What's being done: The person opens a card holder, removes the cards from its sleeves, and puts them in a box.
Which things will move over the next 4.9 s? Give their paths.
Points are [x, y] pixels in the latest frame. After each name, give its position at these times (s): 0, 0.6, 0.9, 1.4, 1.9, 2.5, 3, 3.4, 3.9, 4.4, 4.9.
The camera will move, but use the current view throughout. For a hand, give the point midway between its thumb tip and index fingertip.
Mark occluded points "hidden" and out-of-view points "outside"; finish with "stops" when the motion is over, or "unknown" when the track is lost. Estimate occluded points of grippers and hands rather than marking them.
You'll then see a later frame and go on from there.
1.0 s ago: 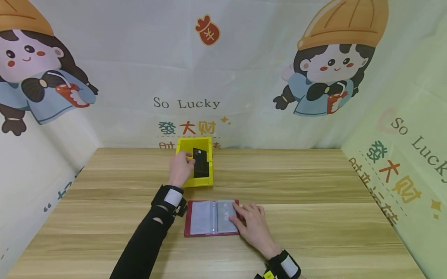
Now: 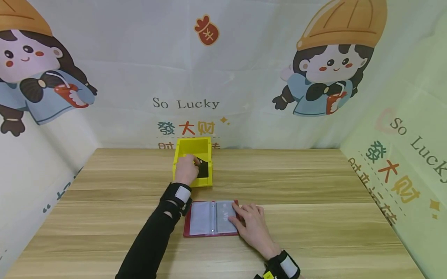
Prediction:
left hand: [195, 164] [195, 171] [195, 171] [198, 170] [207, 196] [210, 214] [211, 215] [211, 215] [211, 215] [211, 213] [209, 204]
right hand: [226, 206] [226, 206] [225, 206] [225, 206] [225, 206] [226, 205] [222, 200] [222, 201] [223, 203] [224, 210] [218, 214]

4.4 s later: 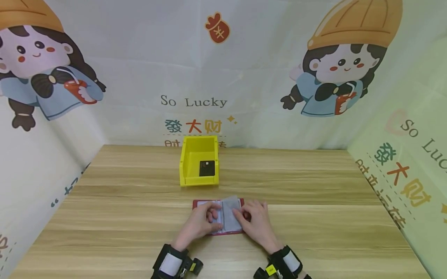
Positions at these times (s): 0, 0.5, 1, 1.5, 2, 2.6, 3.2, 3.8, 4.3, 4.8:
left hand: [217, 212] [215, 202] [217, 197] [211, 201] [203, 201] [201, 204] [210, 207] [217, 206] stops
right hand: [230, 209] [224, 212] [220, 213] [217, 216] [215, 218] [230, 205] stops

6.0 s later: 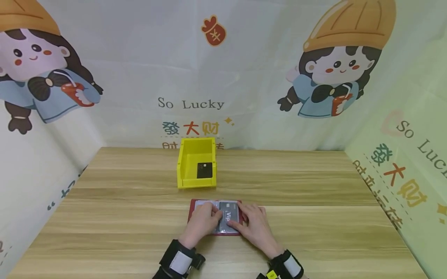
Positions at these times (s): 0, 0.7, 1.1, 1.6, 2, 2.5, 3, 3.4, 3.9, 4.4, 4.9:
black VIP card: [228, 217] [229, 216] [228, 217] [226, 216] [224, 216] [222, 215] [218, 215] [215, 214] [209, 209] [206, 195] [203, 176]
left hand: [216, 210] [214, 210] [214, 210] [213, 208] [211, 209] [212, 210] [210, 207] [207, 205] [200, 199] [198, 185] [193, 168]

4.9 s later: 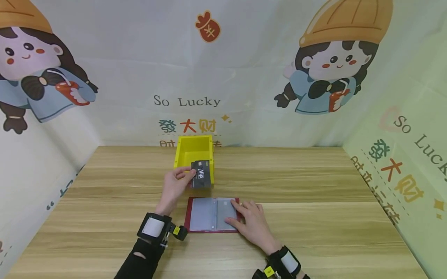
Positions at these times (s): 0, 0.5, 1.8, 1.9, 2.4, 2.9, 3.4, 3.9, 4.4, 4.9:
black VIP card: [200, 174] [197, 160] [203, 166] stops
left hand: [191, 167] [187, 153] [197, 160] [197, 161] [197, 166] [196, 166] [197, 165] [211, 196] [215, 212] [215, 213]

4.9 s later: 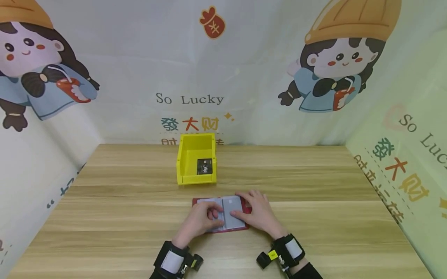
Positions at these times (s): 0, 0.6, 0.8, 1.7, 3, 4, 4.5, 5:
left hand: [218, 212] [218, 211] [218, 208] [218, 198] [203, 195] [203, 202] [216, 205] [217, 206]
right hand: [228, 198] [231, 204] [230, 208] [225, 209] [214, 215] [231, 204] stops

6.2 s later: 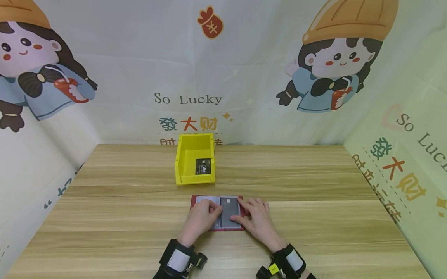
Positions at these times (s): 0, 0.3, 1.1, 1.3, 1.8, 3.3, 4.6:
black card with chip: [230, 212] [230, 212] [228, 212] [228, 212] [226, 211] [217, 210] [202, 181]
left hand: [216, 206] [216, 206] [215, 205] [217, 206] [215, 205] [207, 202] [192, 175]

